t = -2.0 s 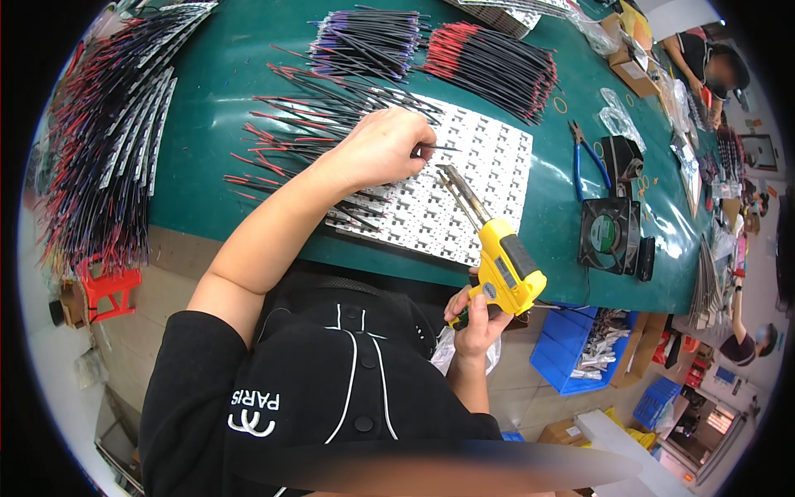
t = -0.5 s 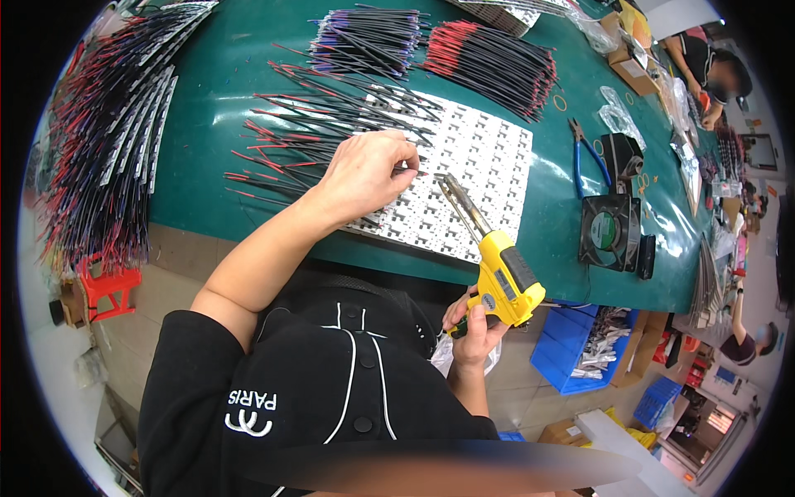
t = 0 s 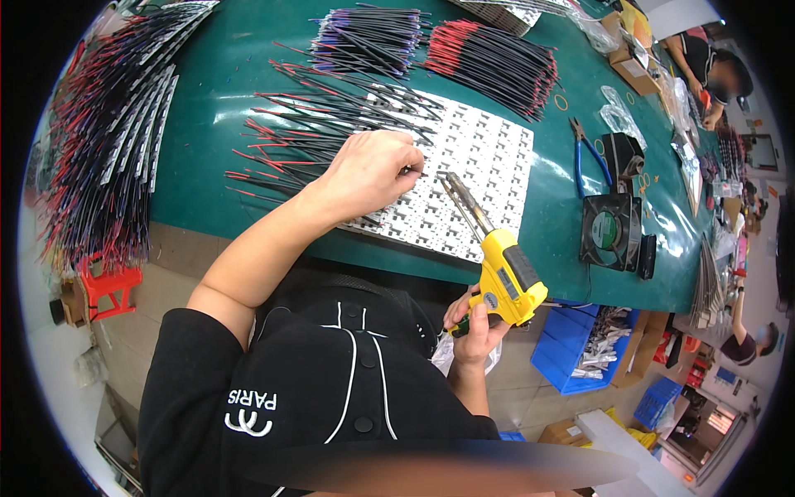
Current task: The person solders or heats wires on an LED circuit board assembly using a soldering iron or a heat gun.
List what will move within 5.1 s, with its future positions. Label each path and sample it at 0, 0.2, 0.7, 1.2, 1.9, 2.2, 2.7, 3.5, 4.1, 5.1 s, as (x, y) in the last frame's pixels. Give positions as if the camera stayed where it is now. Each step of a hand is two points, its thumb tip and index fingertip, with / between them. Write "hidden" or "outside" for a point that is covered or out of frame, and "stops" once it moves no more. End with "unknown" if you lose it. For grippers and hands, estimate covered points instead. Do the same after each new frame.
yellow soldering gun: (502, 272) (498, 270) (498, 270) (500, 275) (494, 273) (506, 278) (556, 288) (549, 288) (551, 285) (549, 278)
bunch of red-tipped black wires: hidden hidden hidden hidden hidden hidden hidden (518, 42) (476, 5) (403, 144)
left hand: (413, 174)/(412, 169) (412, 174)/(411, 168) (413, 175)/(411, 170) (415, 171)/(418, 162) (416, 171)/(418, 163) (416, 171)/(416, 164) (481, 65)/(477, 65) (501, 44)/(511, 42) outside (422, 154)/(422, 140)
right hand: (475, 304)/(477, 285) (475, 301)/(474, 286) (472, 302)/(485, 274) (474, 309)/(484, 282) (469, 307)/(478, 284) (481, 307)/(489, 276) (529, 312)/(530, 275) (520, 312)/(529, 283) (522, 310)/(530, 280) (522, 304)/(524, 272)

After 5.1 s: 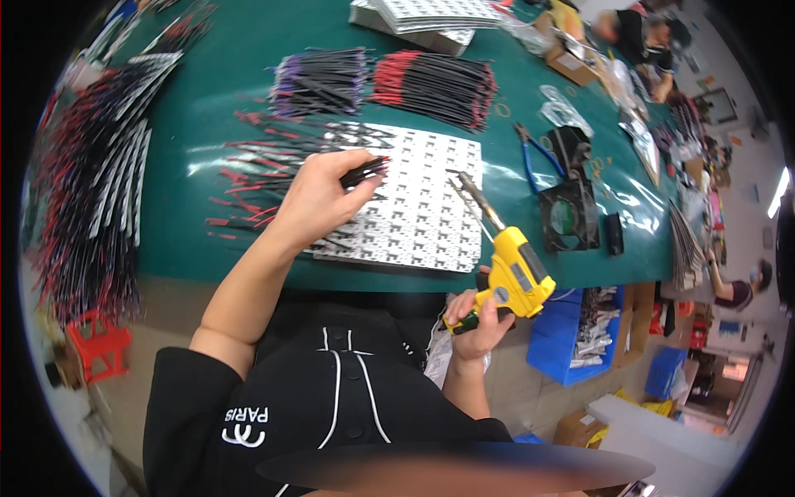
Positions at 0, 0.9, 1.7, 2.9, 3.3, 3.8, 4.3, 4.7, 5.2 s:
yellow soldering gun: (513, 268) (488, 289) (469, 291) (465, 292) (474, 295) (486, 296) (475, 302) (469, 302) (462, 302)
bunch of red-tipped black wires: (358, 174) (366, 204) (380, 199) (381, 199) (383, 200) (338, 140) (369, 214) stops
left hand: (376, 180)/(374, 168) (367, 209)/(371, 197) (376, 210)/(374, 197) (377, 208)/(374, 198) (378, 209)/(375, 199) (336, 151)/(344, 143) (374, 224)/(366, 212) stops
right hand: (492, 296)/(490, 269) (467, 318)/(463, 289) (448, 324)/(448, 305) (445, 324)/(447, 309) (449, 327)/(455, 300) (463, 327)/(462, 302) (453, 335)/(455, 306) (450, 336)/(448, 318) (440, 337)/(445, 310)

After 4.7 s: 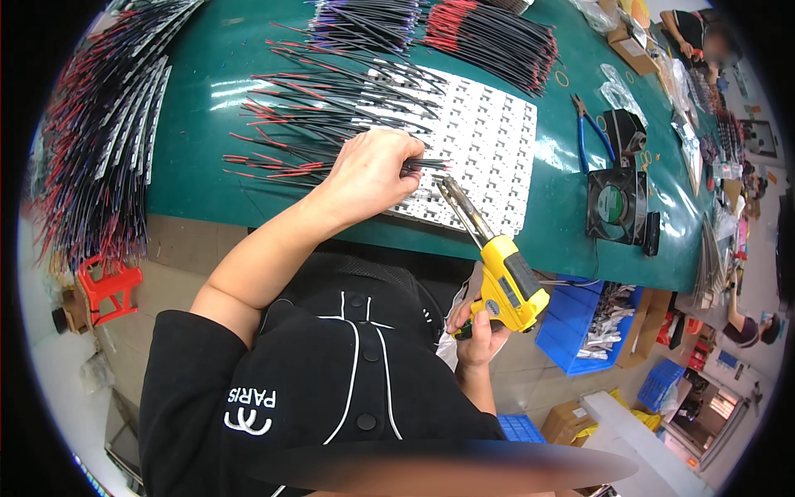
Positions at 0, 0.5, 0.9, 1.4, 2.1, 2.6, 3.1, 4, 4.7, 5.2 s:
yellow soldering gun: (506, 278) (498, 276) (506, 281) (503, 280) (513, 281) (501, 280) (503, 279) (517, 290) (509, 292) (501, 291)
bunch of red-tipped black wires: (416, 164) (417, 166) (420, 164) (419, 163) (420, 166) (420, 166) (420, 165) (402, 177) (397, 174) (407, 175)
left hand: (416, 173)/(411, 157) (414, 178)/(412, 161) (416, 175)/(418, 159) (415, 178)/(415, 161) (412, 176)/(417, 159) (412, 176)/(415, 161) (411, 176)/(414, 163) (412, 185)/(411, 169) (410, 185)/(412, 172) (410, 188)/(407, 177)
right hand: (480, 312)/(480, 291) (468, 310)/(478, 282) (472, 314)/(487, 285) (475, 315)/(486, 284) (479, 314)/(493, 285) (473, 314)/(485, 288) (475, 313)/(488, 286) (491, 321)/(491, 294) (477, 324)/(484, 294) (471, 326)/(483, 295)

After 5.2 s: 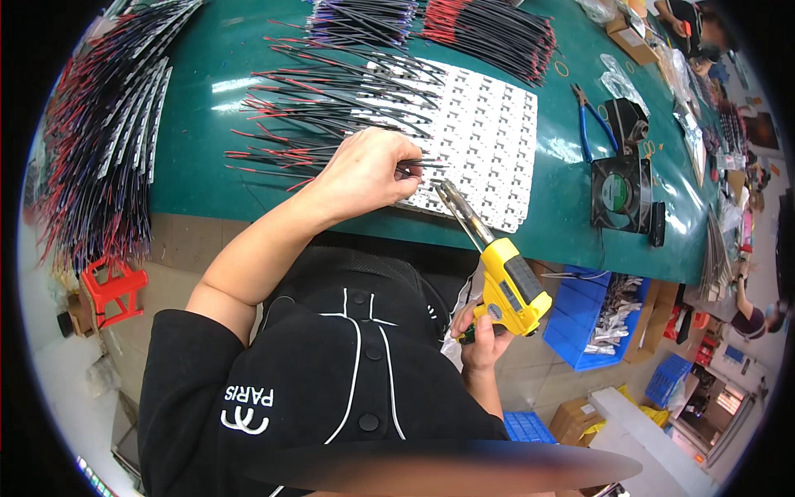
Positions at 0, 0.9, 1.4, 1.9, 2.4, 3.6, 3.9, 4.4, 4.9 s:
yellow soldering gun: (507, 282) (488, 286) (510, 283) (498, 284) (521, 286) (521, 281) (510, 280) (518, 281) (508, 277)
right hand: (477, 317)/(488, 286) (460, 321)/(465, 301) (485, 318)/(488, 289) (471, 320)/(482, 290) (491, 317)/(496, 282) (495, 312)/(495, 277) (483, 312)/(488, 278) (490, 312)/(492, 278) (479, 311)/(486, 280)

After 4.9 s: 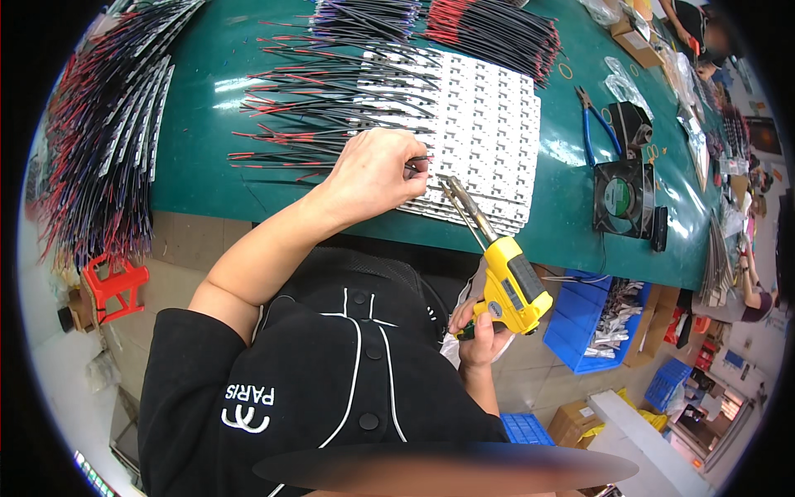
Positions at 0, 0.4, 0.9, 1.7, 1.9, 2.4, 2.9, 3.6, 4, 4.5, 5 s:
yellow soldering gun: (508, 281) (500, 280) (515, 283) (510, 281) (507, 281) (499, 285) (508, 284) (516, 284) (506, 285) (515, 285) (533, 286)
right hand: (478, 314)/(486, 284) (469, 313)/(479, 285) (487, 316)/(489, 289) (480, 315)/(492, 282) (477, 315)/(488, 286) (472, 319)/(485, 289) (482, 317)/(483, 295) (488, 316)/(492, 281) (482, 319)/(482, 298) (489, 316)/(489, 296) (504, 316)/(502, 295)

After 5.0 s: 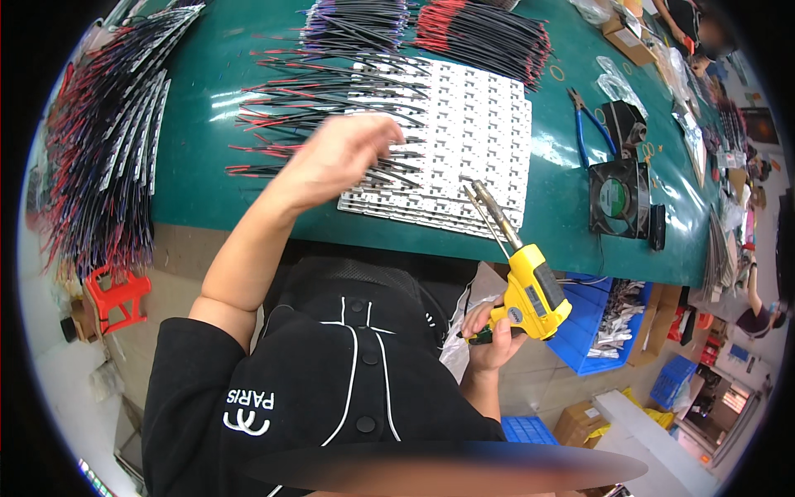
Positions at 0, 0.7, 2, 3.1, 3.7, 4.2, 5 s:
yellow soldering gun: (529, 288) (572, 192) (543, 148) stops
left hand: (392, 134)/(398, 139) (455, 61)/(453, 57) (451, 76)/(449, 71) unknown
right hand: (500, 319)/(499, 299) (561, 219)/(545, 191) (528, 174)/(515, 155) (524, 172)/(509, 175) (518, 169)/(508, 171) (529, 175)/(523, 159) (526, 177)/(514, 171)

